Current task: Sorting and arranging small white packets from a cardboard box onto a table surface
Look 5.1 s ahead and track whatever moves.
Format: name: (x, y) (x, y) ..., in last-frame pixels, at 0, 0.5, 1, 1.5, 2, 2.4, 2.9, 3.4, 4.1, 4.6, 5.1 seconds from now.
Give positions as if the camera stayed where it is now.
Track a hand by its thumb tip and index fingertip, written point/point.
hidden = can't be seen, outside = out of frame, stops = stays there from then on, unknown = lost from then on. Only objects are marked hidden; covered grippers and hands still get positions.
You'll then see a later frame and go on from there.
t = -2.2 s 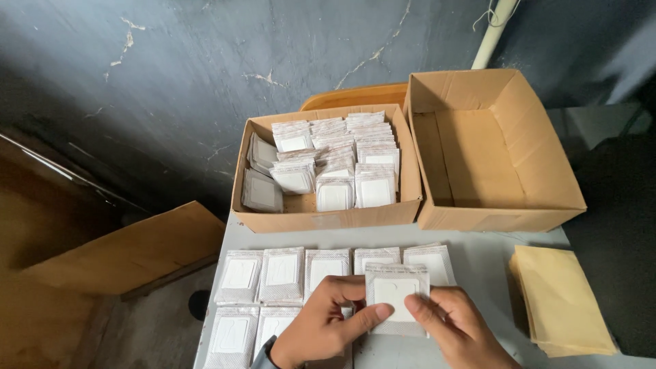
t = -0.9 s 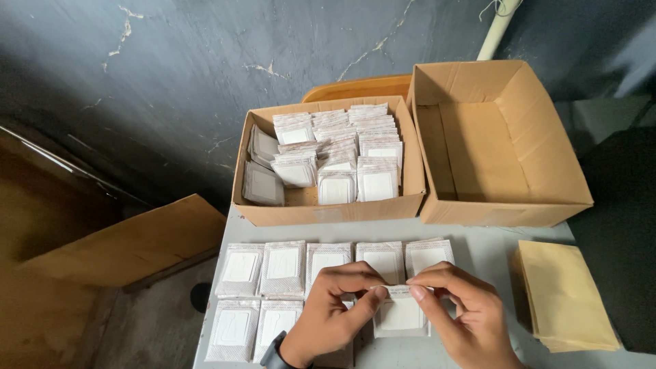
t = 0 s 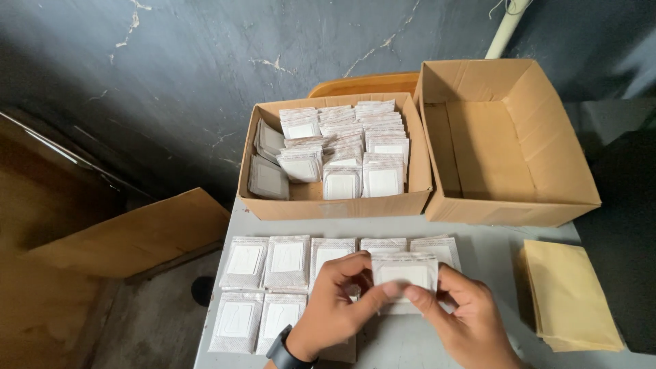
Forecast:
small stack of white packets: (405, 283) (405, 266) (401, 260) (411, 256) (405, 259) (403, 261) (395, 260) (412, 270) (413, 281) (406, 300) (403, 310)
left hand: (398, 285)/(386, 292) (402, 287)/(397, 291) (394, 285)/(381, 295) (386, 275)/(377, 283) (381, 272)/(373, 279) (372, 263)/(373, 277) (378, 265)/(374, 271) (399, 279)/(391, 289) (412, 291)/(414, 318) (403, 289)/(384, 316) (395, 277)/(394, 291)
right hand: (411, 292)/(404, 286) (409, 295)/(399, 270) (417, 287)/(414, 294) (426, 283)/(418, 293) (422, 286)/(415, 292) (419, 288)/(411, 292) (419, 286)/(412, 301) (418, 286)/(406, 280) (422, 289)/(402, 288) (418, 291)/(444, 320) (417, 288)/(409, 305)

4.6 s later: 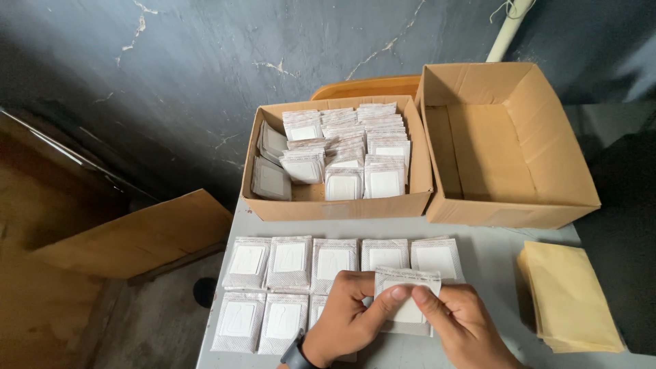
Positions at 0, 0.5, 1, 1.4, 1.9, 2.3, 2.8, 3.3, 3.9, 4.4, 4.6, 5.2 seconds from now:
small stack of white packets: (407, 300) (404, 310) (403, 316) (397, 328) (396, 328) (415, 297) (402, 270) (412, 263) (424, 267) (410, 275) (408, 318) (401, 325)
left hand: (404, 289)/(385, 316) (397, 277)/(396, 291) (391, 280)/(393, 284) (403, 293)/(401, 299) (387, 276)/(385, 283) (406, 298)/(389, 304) (388, 272)/(383, 275) (401, 283)/(386, 292) (402, 291)/(384, 300) (317, 235)/(319, 253) (305, 232)/(307, 252) (300, 233)/(301, 253)
right hand: (419, 292)/(445, 320) (418, 289)/(410, 306) (413, 293)/(434, 320) (402, 305)/(393, 310) (404, 303)/(428, 326) (433, 278)/(424, 298) (410, 291)/(397, 282) (413, 292)/(408, 300) (427, 287)/(421, 297) (430, 287)/(426, 316) (430, 329)/(423, 333) (416, 332)/(449, 354)

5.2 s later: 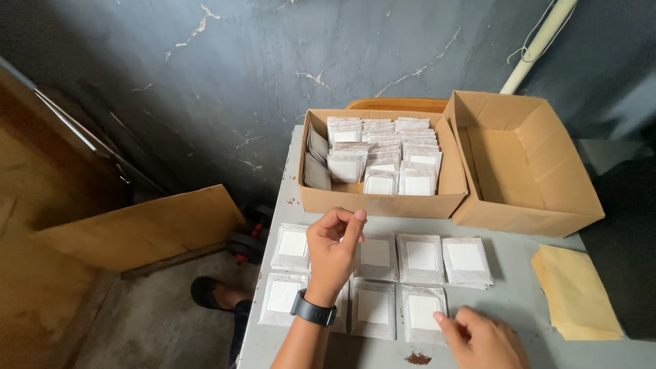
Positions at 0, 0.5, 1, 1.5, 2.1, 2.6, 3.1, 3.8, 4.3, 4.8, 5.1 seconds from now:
small stack of white packets: (344, 168) (344, 168) (344, 168) (344, 168) (343, 162) (348, 154) (391, 201) (437, 262) (421, 268) (416, 271) (420, 266)
left hand: (361, 214)/(359, 232) (362, 214)/(358, 233) (361, 211)/(359, 232) (311, 223)/(316, 198) (315, 210)/(321, 195) (316, 211)/(321, 194) (372, 216)/(373, 215) (419, 254)/(414, 253) (422, 246)/(416, 251) (422, 245)/(420, 248) (428, 247)/(422, 253)
right hand: (439, 319)/(469, 339) (424, 331)/(419, 320) (417, 323)/(421, 310) (375, 170)/(372, 167) (358, 168)/(354, 169) (359, 142)/(358, 142) (400, 192)/(407, 178) (422, 274)/(417, 266) (413, 279)/(408, 273) (402, 289)/(399, 290) (406, 282)/(402, 286)

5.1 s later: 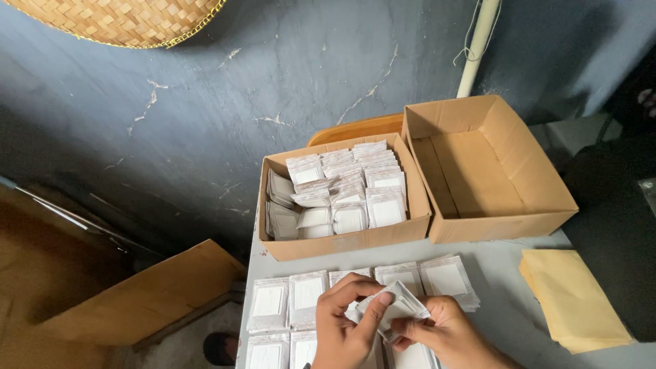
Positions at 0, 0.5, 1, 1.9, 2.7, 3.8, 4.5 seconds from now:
small stack of white packets: (393, 310) (396, 306) (401, 300) (393, 301) (394, 292) (418, 300) (391, 297)
left hand: (389, 294)/(386, 299) (386, 292)/(390, 297) (378, 291)/(386, 294) (374, 287)/(380, 295) (375, 285)/(371, 289) (421, 319)/(415, 326) (371, 282)/(375, 290)
right hand: (389, 324)/(387, 328) (389, 322)/(386, 327) (397, 318)/(389, 322) (391, 327)/(387, 326) (417, 290)/(407, 294) (434, 283)/(445, 309) (405, 310)/(409, 315)

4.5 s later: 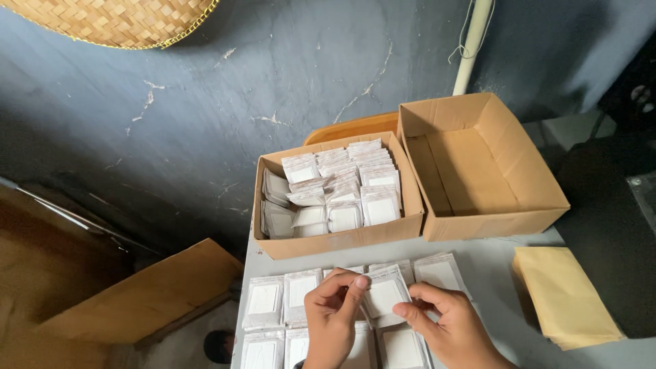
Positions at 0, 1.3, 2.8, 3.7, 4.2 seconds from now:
small stack of white packets: (384, 294) (401, 273) (413, 313) (398, 309) (388, 283)
left hand: (365, 280)/(369, 288) (390, 300)/(383, 297) (414, 314)/(404, 331) (369, 285)/(372, 306) (379, 290)/(378, 296)
right hand: (398, 307)/(402, 312) (410, 294)/(405, 289) (430, 281)/(429, 302) (411, 294)/(432, 316) (402, 306)/(404, 313)

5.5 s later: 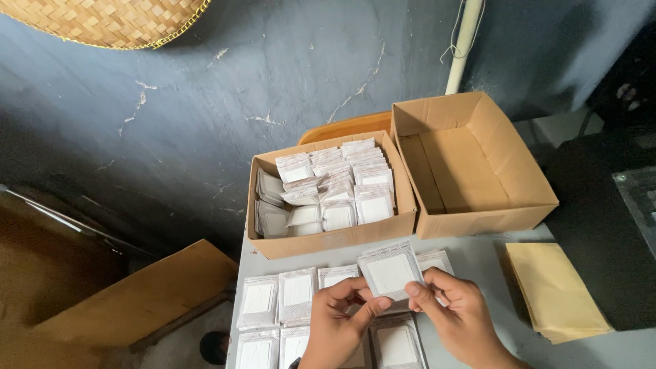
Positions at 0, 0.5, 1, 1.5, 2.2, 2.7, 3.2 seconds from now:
small stack of white packets: (391, 273) (384, 277) (390, 292) (403, 303) (410, 319) (386, 291) (386, 295)
left hand: (388, 300)/(383, 296) (385, 301)/(389, 287) (393, 302)/(403, 290) (406, 312)/(411, 310) (407, 330)/(399, 314) (382, 292)/(385, 281) (348, 278)/(357, 299)
right hand: (411, 288)/(423, 307) (406, 291)/(406, 307) (408, 292)/(426, 312) (425, 281)/(422, 287) (414, 285)/(415, 298) (401, 293)/(403, 305) (399, 297)/(405, 310)

